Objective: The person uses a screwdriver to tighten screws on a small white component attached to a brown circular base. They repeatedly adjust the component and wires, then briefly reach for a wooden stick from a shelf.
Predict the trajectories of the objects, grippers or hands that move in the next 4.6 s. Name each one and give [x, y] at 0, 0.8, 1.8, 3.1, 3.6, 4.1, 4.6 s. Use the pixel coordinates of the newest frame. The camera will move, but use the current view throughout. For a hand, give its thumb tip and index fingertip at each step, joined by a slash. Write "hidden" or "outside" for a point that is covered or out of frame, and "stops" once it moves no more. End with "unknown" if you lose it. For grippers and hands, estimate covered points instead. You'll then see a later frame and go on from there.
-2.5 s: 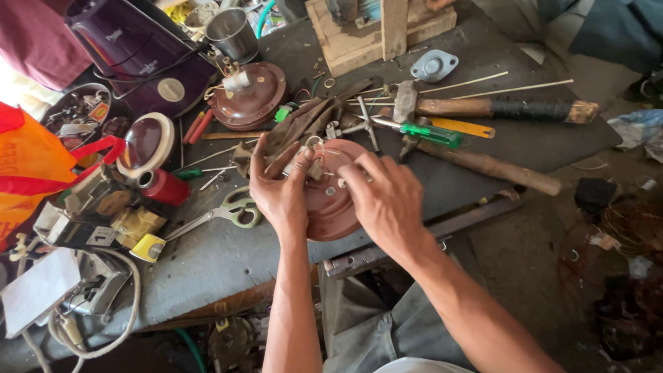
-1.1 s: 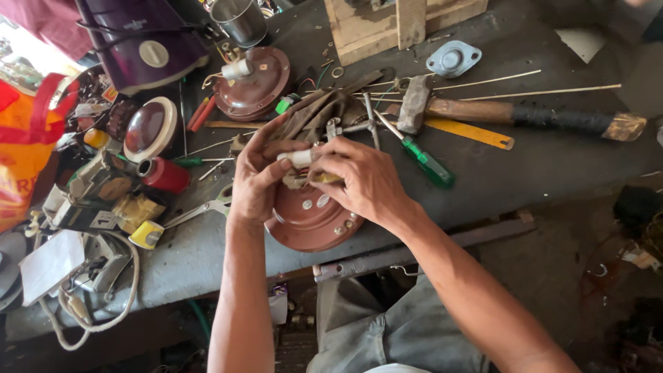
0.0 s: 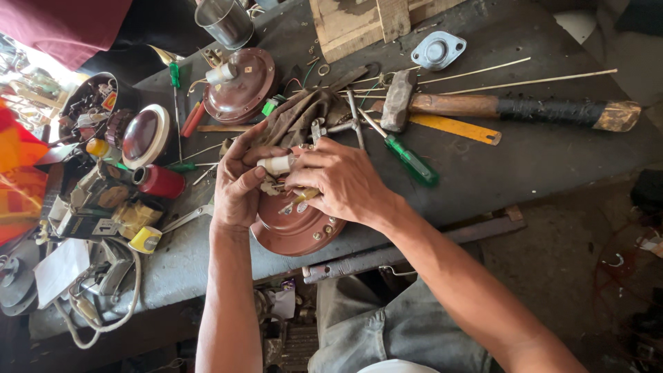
brown round fan motor with white capacitor: [296, 209] [295, 210] [294, 210] [304, 198] stops
small yellow and red screwdriver: [307, 195] [294, 203] [290, 205] [338, 196] [329, 200] [325, 202] [302, 200]
left hand: [262, 174]/[263, 124] [262, 174]/[262, 123] [263, 174]/[258, 125] [272, 164]/[243, 143] [270, 163]/[240, 142] stops
right hand: [307, 203]/[290, 181] [296, 197]/[292, 185] [293, 196]/[285, 185] [341, 204]/[341, 189] [329, 209]/[331, 189] [327, 212]/[324, 192] [315, 216]/[302, 204]

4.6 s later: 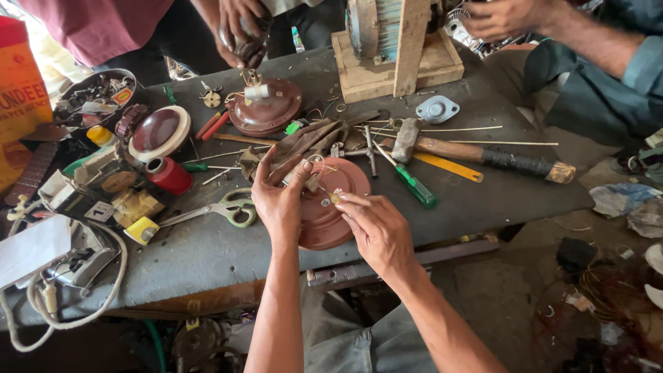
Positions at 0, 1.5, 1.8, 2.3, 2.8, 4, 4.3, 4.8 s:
small yellow and red screwdriver: [338, 199] [343, 199] [338, 197] [351, 200] [363, 202] [410, 206] [370, 188] [379, 185]
left hand: [310, 165]/[277, 146] [313, 164]/[276, 143] [312, 164]/[276, 144] [312, 162]/[276, 144] [310, 163]/[276, 140] [316, 167]/[307, 149] stops
right hand: [344, 215]/[339, 201] [343, 205]/[342, 190] [340, 203]/[341, 189] [343, 202]/[337, 186] [360, 209]/[368, 199] [409, 229]/[400, 220] [361, 237]/[363, 190] [371, 234]/[373, 191]

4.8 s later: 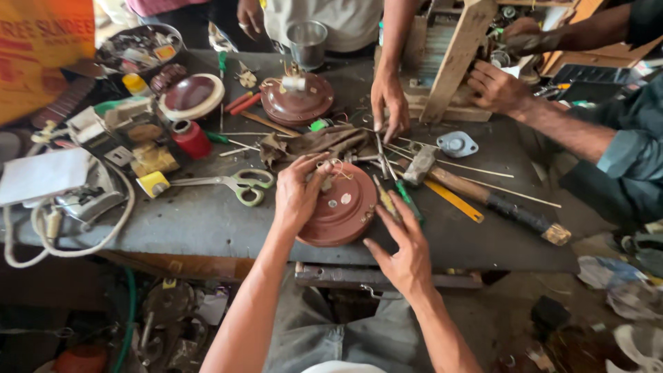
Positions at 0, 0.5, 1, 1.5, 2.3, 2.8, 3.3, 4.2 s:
brown round fan motor with white capacitor: [333, 204] [331, 205] [333, 299] outside outside outside stops
small yellow and red screwdriver: [386, 200] [363, 197] [381, 281] [393, 369] [370, 365] [350, 356] [339, 347] hidden
left hand: [329, 164]/[328, 154] [326, 158]/[324, 154] [335, 225]/[344, 234] [362, 324]/[370, 332] [352, 333]/[366, 333] [351, 329]/[361, 336] [351, 329]/[357, 333] [347, 325]/[352, 331]
right hand: [367, 243]/[379, 204] [352, 238]/[354, 200] [355, 338]/[367, 287] outside [372, 370]/[375, 355] [353, 364]/[352, 346] [343, 358]/[342, 341] [343, 353]/[341, 348]

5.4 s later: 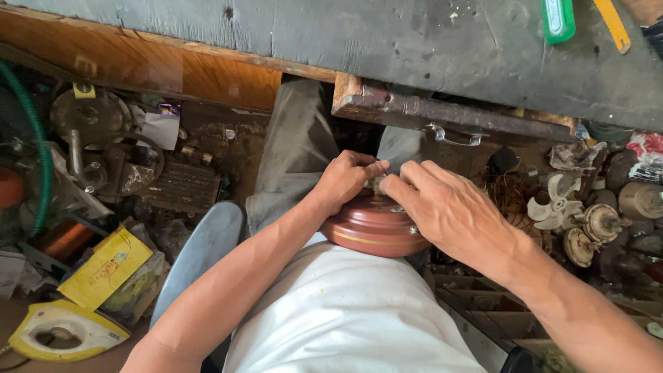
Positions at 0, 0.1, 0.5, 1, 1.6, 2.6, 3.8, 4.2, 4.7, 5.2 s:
small yellow and red screwdriver: hidden hidden [392, 195] [398, 195] [394, 192] [402, 192] [391, 191] [414, 184] [412, 195] [402, 193]
right hand: [408, 203]/[395, 189] [411, 204]/[391, 186] [396, 209]/[391, 188] [397, 202]/[399, 188] [400, 208]/[407, 194] [397, 199]/[401, 177] [400, 198]/[392, 182] [409, 192]/[416, 170] [409, 203]/[418, 184] [399, 202]/[406, 185]

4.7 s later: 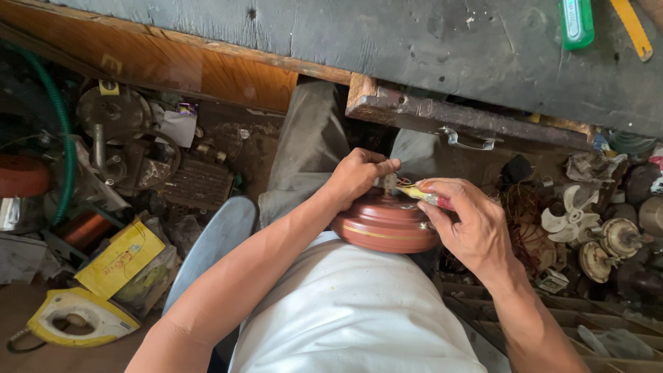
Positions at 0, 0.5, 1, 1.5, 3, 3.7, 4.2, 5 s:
small yellow and red screwdriver: [423, 196] [413, 194] [412, 193] hidden [423, 199] [408, 194] [403, 191] [395, 187]
right hand: [420, 204]/[429, 185] [410, 202]/[417, 185] [410, 202]/[421, 194] [419, 207]/[403, 187] [421, 207]/[429, 190] [409, 206]/[409, 189] [414, 205]/[412, 194] [408, 199]/[399, 177]

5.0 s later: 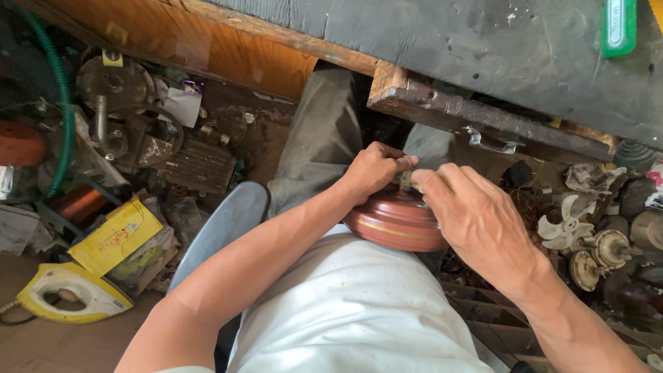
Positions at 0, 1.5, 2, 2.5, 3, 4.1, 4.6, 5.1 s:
small yellow and red screwdriver: [416, 184] [432, 190] [429, 191] [454, 191] [447, 192] [434, 187] [430, 185] [422, 182]
right hand: [428, 197]/[422, 174] [431, 206]/[431, 176] [429, 204]/[430, 177] [449, 200]/[468, 179] [438, 198]/[456, 179] [428, 198]/[440, 184] [425, 196]/[427, 179] [443, 184]/[427, 177]

